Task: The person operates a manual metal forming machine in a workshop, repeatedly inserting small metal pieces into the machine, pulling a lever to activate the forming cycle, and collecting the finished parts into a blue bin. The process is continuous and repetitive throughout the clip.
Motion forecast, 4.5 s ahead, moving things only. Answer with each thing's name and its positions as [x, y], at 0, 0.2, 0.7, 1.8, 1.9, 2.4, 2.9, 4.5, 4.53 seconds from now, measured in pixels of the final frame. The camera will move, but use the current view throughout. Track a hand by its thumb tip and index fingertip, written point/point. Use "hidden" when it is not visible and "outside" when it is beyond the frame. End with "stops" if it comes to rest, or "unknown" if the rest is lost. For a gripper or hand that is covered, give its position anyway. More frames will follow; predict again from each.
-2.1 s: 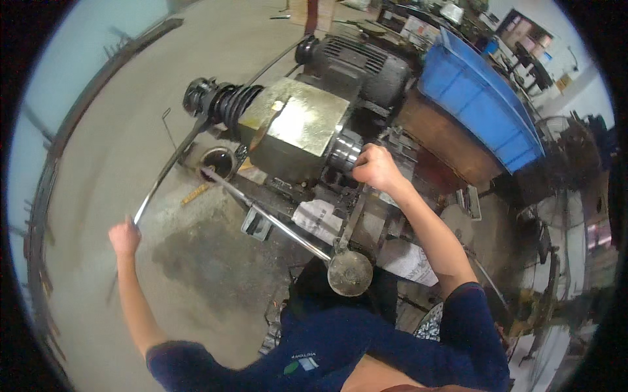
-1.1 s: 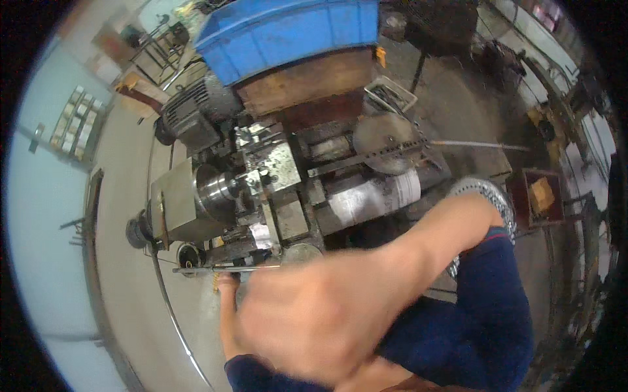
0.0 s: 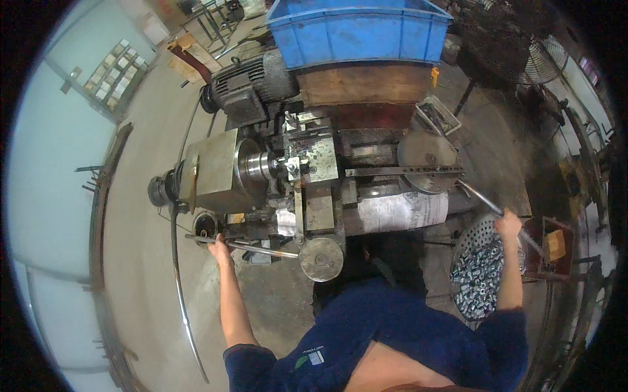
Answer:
long curved steel clamp lever: [180, 294] [180, 294] [180, 294] [180, 294] [180, 294] [180, 294] [182, 281] hidden hidden
straight steel feed lever on disc: [500, 213] [487, 243] [479, 251] [509, 182] stops
left hand: [220, 234]/[218, 233] [220, 232]/[217, 230] [221, 231]/[220, 230] [262, 249]/[251, 255] [268, 249]/[258, 249] [261, 261]/[258, 259] [194, 288]/[186, 295] [199, 259]/[198, 257] [199, 257]/[199, 255]
right hand: [500, 219]/[504, 214] [485, 253]/[491, 244] [474, 260]/[482, 251] [450, 233]/[455, 221] [443, 234]/[446, 222] [409, 180]/[406, 162] [281, 181]/[282, 174] [473, 253]/[478, 254] [472, 252]/[477, 252]

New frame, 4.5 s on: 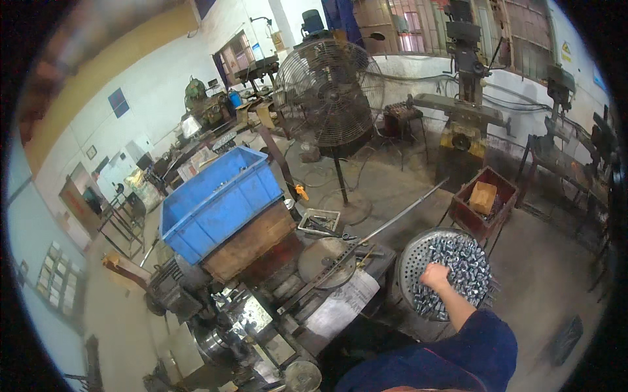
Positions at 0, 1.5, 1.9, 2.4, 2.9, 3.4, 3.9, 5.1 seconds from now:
small metal fitting: hidden hidden hidden [426, 283] [425, 272] [287, 314] [226, 330] [231, 330]
right hand: [425, 278]/[430, 273] [420, 287]/[422, 282] [420, 288]/[425, 284] [425, 291]/[427, 286] [431, 275]/[425, 270] [313, 313]/[293, 317] [237, 336]/[234, 329] [294, 271]/[289, 268]

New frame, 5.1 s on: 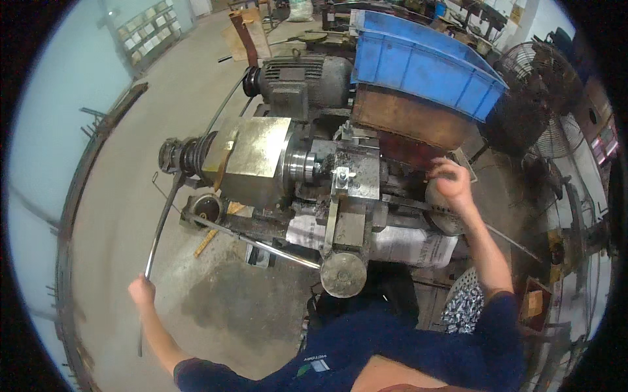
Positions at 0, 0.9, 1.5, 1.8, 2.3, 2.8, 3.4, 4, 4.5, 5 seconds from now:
long curved steel clamp lever: [153, 253] [169, 277] [169, 277] [169, 277] [169, 277] [169, 277] [169, 277] [169, 277] [156, 263] [178, 262]
straight steel feed lever on disc: [513, 243] [500, 259] [493, 272] [480, 292] [476, 292] [503, 228] [508, 226] stops
sliding carriage with tool post: [356, 176] [348, 177] [339, 175] [334, 177] [339, 172] [347, 174] [356, 169] stops
small metal fitting: [320, 168] [320, 168] [320, 168] [320, 168] [320, 168] [320, 168] [320, 168] [320, 168] [307, 167] [299, 168]
left hand: [146, 283]/[145, 283] [254, 258]/[247, 252] [219, 238]/[221, 239] [218, 226]/[216, 227] [223, 226]/[221, 225] [226, 223]/[227, 225] [254, 251]/[245, 255] [194, 246]/[187, 240] [156, 280]/[152, 285] [184, 294]/[179, 296]
right hand: [434, 183]/[431, 175] [495, 263]/[502, 258] [494, 284]/[498, 279] [474, 307]/[482, 301] [468, 309]/[477, 298] [501, 234]/[511, 222] [468, 263]/[473, 252] [365, 185]/[361, 168] [313, 180]/[316, 171] [309, 184]/[306, 174]

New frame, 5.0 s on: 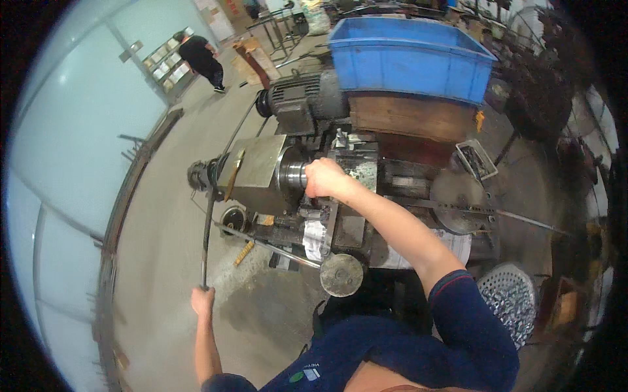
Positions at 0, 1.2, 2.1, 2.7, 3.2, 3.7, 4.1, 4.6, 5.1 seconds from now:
long curved steel clamp lever: [205, 260] [209, 234] [213, 243] [216, 242] [215, 247] [187, 258] [192, 269] stops
straight steel feed lever on disc: [535, 221] [535, 221] [535, 221] [535, 221] [535, 221] [535, 221] [535, 221] [536, 225] [524, 262]
small metal fitting: hidden hidden [517, 272] [325, 173] [316, 171] [318, 174] [324, 175] stops
left hand: [212, 290]/[208, 292] [211, 262]/[214, 259] [219, 263]/[222, 260] [224, 260]/[225, 259] [224, 272]/[216, 267] [181, 282]/[180, 280] [210, 257]/[206, 254] [266, 257]/[263, 252] [242, 226]/[246, 233]
right hand: [317, 190]/[315, 181] [521, 248]/[521, 238] [509, 282]/[510, 275] [334, 194]/[332, 184] [317, 182]/[319, 175] [315, 183]/[317, 178] [383, 180]/[379, 167] [518, 229]/[522, 211] [516, 263]/[522, 257]

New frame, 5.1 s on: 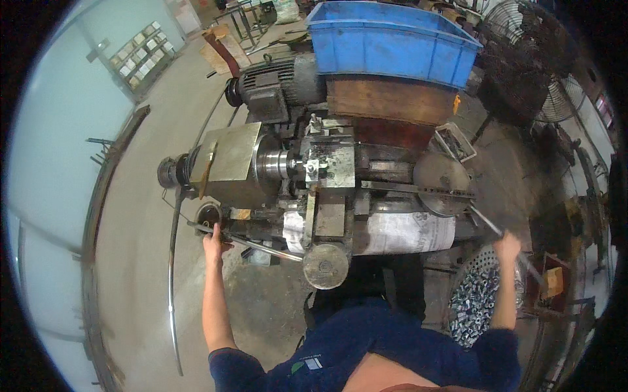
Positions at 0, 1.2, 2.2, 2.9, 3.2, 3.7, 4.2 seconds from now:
long curved steel clamp lever: [172, 279] [172, 279] [172, 279] [162, 261] [164, 268] [192, 259] [194, 266]
straight steel feed lever on disc: [507, 240] [517, 213] stops
left hand: [216, 224]/[221, 231] [221, 240]/[227, 242] [199, 256]/[192, 249] [160, 285]/[160, 285] [164, 288]/[163, 288] [204, 296]/[199, 299] [258, 229]/[254, 217]
right hand: [498, 241]/[504, 235] [487, 223]/[498, 205] [399, 173]/[390, 157] [301, 174]/[303, 169] [298, 176]/[302, 169] [309, 172]/[311, 163] [417, 32]/[411, 10]

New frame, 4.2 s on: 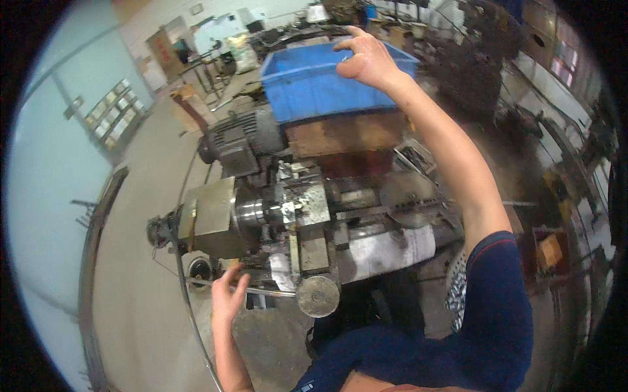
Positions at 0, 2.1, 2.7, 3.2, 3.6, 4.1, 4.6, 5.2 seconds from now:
long curved steel clamp lever: [191, 314] [191, 314] [187, 329] [187, 321] [164, 319] [159, 312] [172, 325] [172, 325]
straight steel feed lever on disc: [487, 200] [487, 200] [487, 200] [487, 200] [487, 200] [487, 200] [495, 201] [482, 248]
small metal fitting: hidden [471, 231] [268, 209] [265, 208] [265, 209] [270, 212] stops
left hand: [246, 278]/[239, 268] [279, 276]/[274, 269] [207, 353]/[198, 349] [211, 355]/[203, 354] [168, 351]/[165, 350] [161, 337]/[159, 338] [233, 308]/[226, 304] [230, 308]/[226, 304]
right hand: [348, 67]/[340, 47] [471, 241]/[465, 236] [276, 220]/[273, 212] [264, 208]/[271, 204] [263, 210]/[266, 206] [444, 195]/[440, 188] [485, 209]/[485, 196] [477, 254]/[481, 242]

